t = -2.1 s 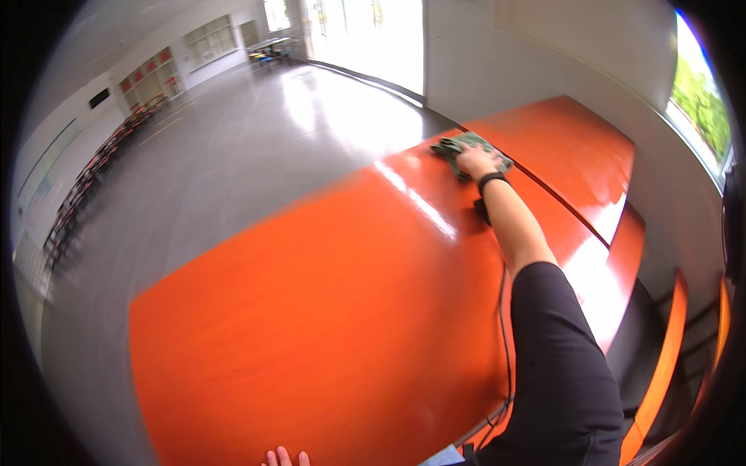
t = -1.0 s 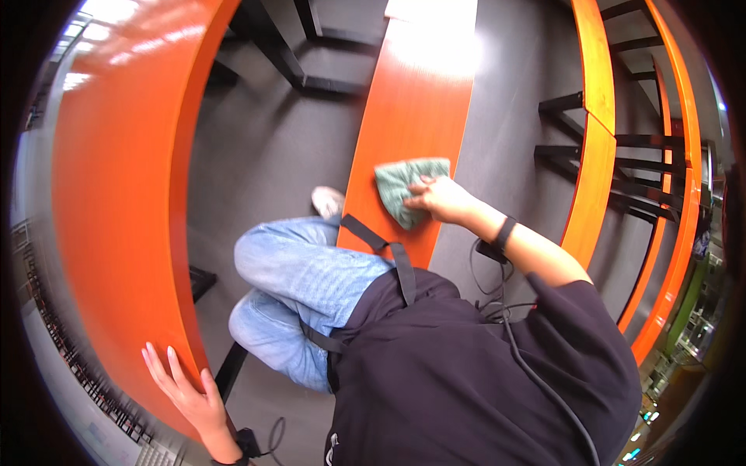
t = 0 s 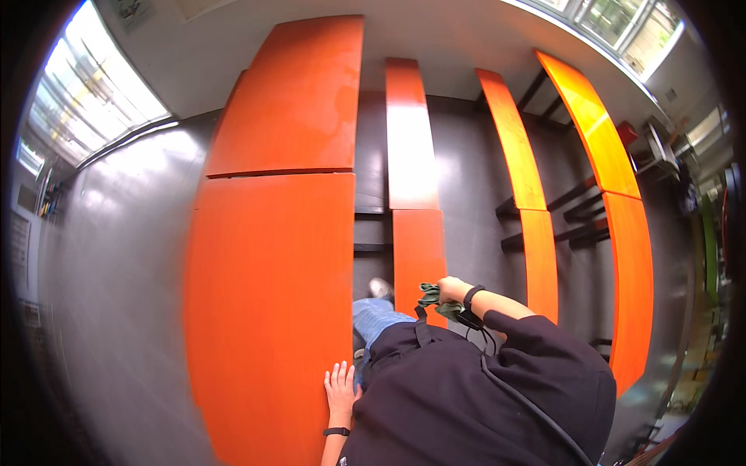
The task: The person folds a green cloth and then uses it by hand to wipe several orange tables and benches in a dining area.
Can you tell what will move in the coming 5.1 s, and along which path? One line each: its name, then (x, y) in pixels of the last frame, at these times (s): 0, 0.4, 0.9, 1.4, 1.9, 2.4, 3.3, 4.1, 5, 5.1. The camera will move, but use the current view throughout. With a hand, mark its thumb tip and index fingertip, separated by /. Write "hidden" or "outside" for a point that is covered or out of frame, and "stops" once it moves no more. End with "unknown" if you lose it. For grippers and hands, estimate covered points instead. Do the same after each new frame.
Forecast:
green cloth: (441, 302) (422, 252) (402, 162) (412, 153) (392, 75) (326, 63) (325, 86) (304, 188) (235, 187) (228, 203)
left hand: (355, 385)/(349, 369) (328, 364)/(328, 361) (335, 275)/(340, 287) (318, 273)/(336, 290) (327, 312)/(340, 320) (322, 283)/(343, 275) (330, 267)/(353, 261) (335, 304)/(352, 287) (282, 452)/(297, 433) (284, 461)/(298, 441)
right hand: (440, 301)/(439, 293) (422, 251)/(425, 242) (405, 163)/(407, 154) (409, 155)/(413, 146) (391, 73)/(395, 69) (341, 76)/(325, 65) (345, 91)/(321, 90) (320, 189)/(307, 206) (249, 203)/(217, 193) (240, 220)/(208, 208)

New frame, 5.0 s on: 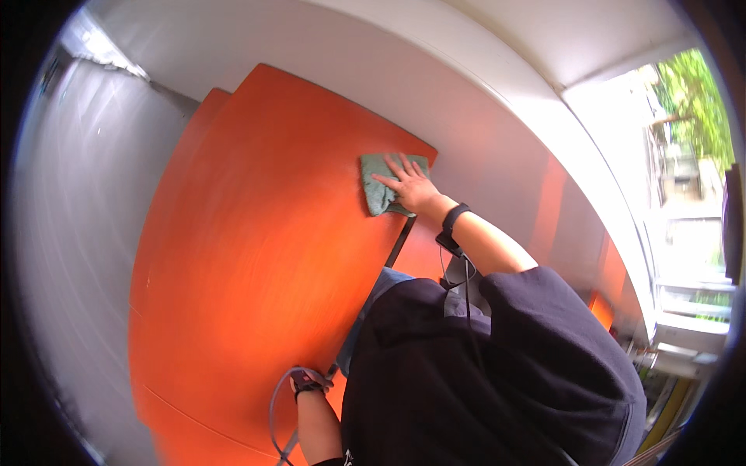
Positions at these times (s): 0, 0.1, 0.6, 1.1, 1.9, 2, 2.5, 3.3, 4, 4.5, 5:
green cloth: (392, 183) (382, 195) (251, 259) (192, 407) (154, 386) (156, 368) (299, 187) (226, 108) (144, 342) (186, 100) (138, 188)
left hand: (278, 374)/(293, 360) (275, 381)/(289, 367) (270, 416)/(280, 403) (270, 414)/(293, 411) (261, 418)/(277, 413) (259, 419)/(275, 413) (240, 419)/(255, 412) (245, 427)/(260, 417) (247, 427)/(262, 415) (253, 430)/(263, 414) unknown
right hand: (394, 202)/(373, 176) (383, 212)/(362, 186) (269, 277)/(237, 259) (204, 399)/(203, 419) (170, 395)/(156, 398) (172, 377)/(155, 378) (302, 204)/(287, 172) (221, 120)/(216, 93) (155, 352)/(135, 348) (179, 113)/(173, 88) (155, 188)/(129, 197)

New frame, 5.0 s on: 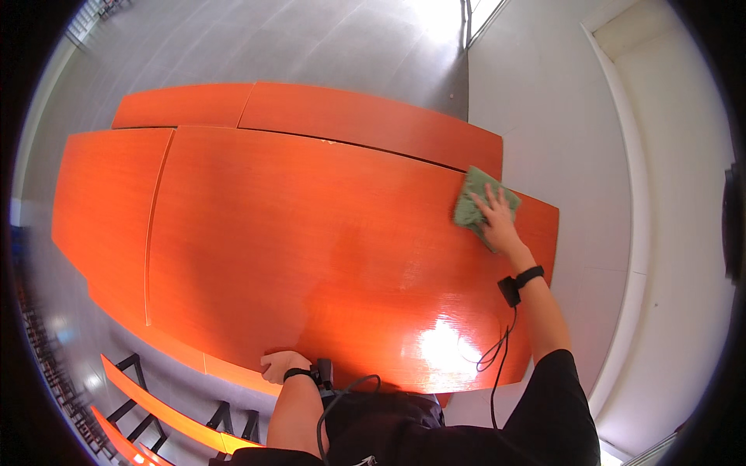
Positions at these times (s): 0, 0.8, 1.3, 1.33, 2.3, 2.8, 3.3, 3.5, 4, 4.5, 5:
green cloth: (484, 205) (283, 157) (180, 221) (180, 229) (507, 326) (347, 343) (356, 369) (401, 386) (462, 400) (388, 386) (358, 372)
right hand: (484, 223)/(475, 194) (281, 176)/(262, 149) (185, 238)/(165, 228) (185, 245)/(166, 234) (493, 325)/(512, 313) (330, 364)/(331, 338) (341, 379)/(346, 368) (391, 402)/(403, 393) (450, 411)/(465, 406) (375, 389)/(393, 386) (352, 372)/(365, 367)

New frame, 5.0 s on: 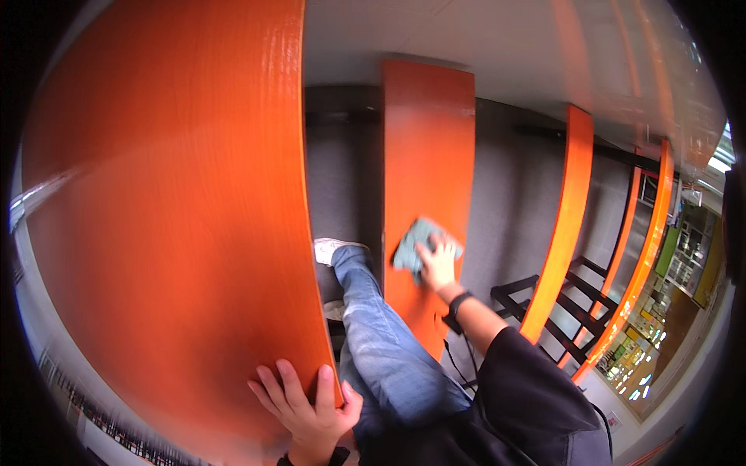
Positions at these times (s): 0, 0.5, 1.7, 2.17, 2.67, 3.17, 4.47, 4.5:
green cloth: (424, 248) (407, 112) (402, 231) (281, 380) (278, 315) (268, 244) outside outside
left hand: (335, 386)/(320, 363) (328, 390)/(312, 369) (335, 449)/(333, 443) (359, 436)/(360, 423) (350, 420)/(357, 406) (351, 425)/(356, 410) (357, 454)/(361, 453) (357, 455)/(361, 454)
right hand: (425, 255)/(416, 241) (406, 137)/(392, 111) (436, 254)/(429, 230) (350, 370)/(303, 389) (266, 315)/(237, 282) (244, 244)/(219, 231) outside outside

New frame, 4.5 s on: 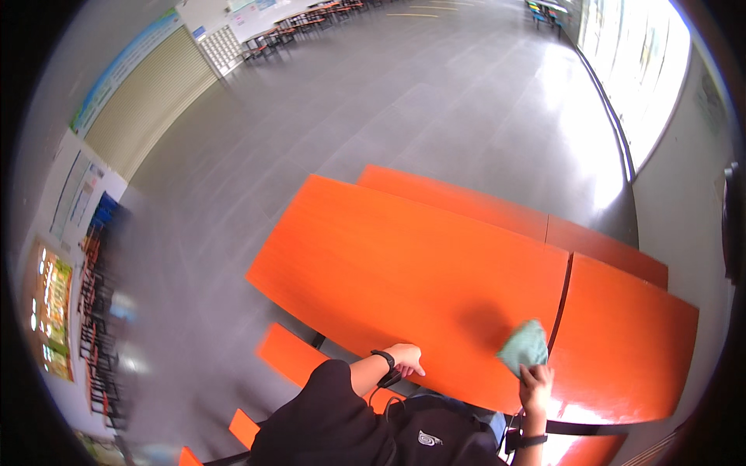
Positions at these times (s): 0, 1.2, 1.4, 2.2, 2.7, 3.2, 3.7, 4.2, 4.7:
green cloth: (525, 348) (450, 400) (422, 416) outside (534, 433) (460, 427) (525, 455) (458, 448) (359, 403)
left hand: (423, 374)/(408, 373) (423, 374)/(411, 380) (419, 375)/(405, 379) (513, 421)/(538, 422) (525, 408)/(538, 416) (527, 402)/(537, 411) (526, 403)/(537, 409) (534, 405)/(542, 414) (455, 404)/(474, 412)
right hand: (524, 379)/(523, 372) (436, 412)/(447, 407) (410, 433)/(419, 426) outside (522, 437)/(535, 432) (445, 427)/(461, 426) (513, 458)/(528, 454) (438, 447)/(457, 446) (346, 395)/(361, 398)

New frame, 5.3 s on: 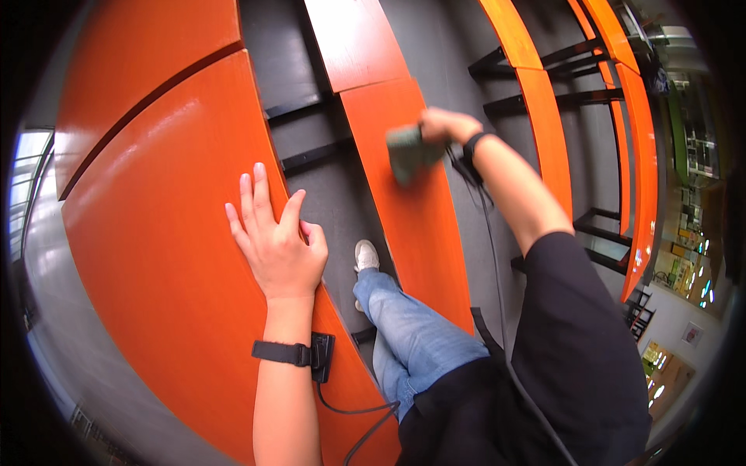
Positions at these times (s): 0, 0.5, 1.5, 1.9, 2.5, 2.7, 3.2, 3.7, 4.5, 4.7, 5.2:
green cloth: (414, 153) (357, 79) (421, 134) (429, 245) (452, 301) (450, 302) (450, 302) (452, 304) (451, 293) (452, 265) (420, 200)
left hand: (297, 225)/(298, 199) (294, 229)/(300, 208) (295, 219)/(299, 195) (325, 266)/(331, 252) (390, 363)/(386, 355) (385, 366)/(382, 357) (384, 367)/(381, 358) (388, 365)/(385, 357) (382, 376)/(377, 364) stops
right hand: (425, 134)/(422, 135) (356, 102)/(340, 82) (431, 160)/(421, 131) (442, 263)/(427, 243) (455, 322)/(445, 303) (452, 323)/(443, 304) (452, 324)/(445, 305) (455, 324)/(446, 306) (445, 310)/(447, 290) (445, 281)/(447, 260) (410, 214)/(404, 200)

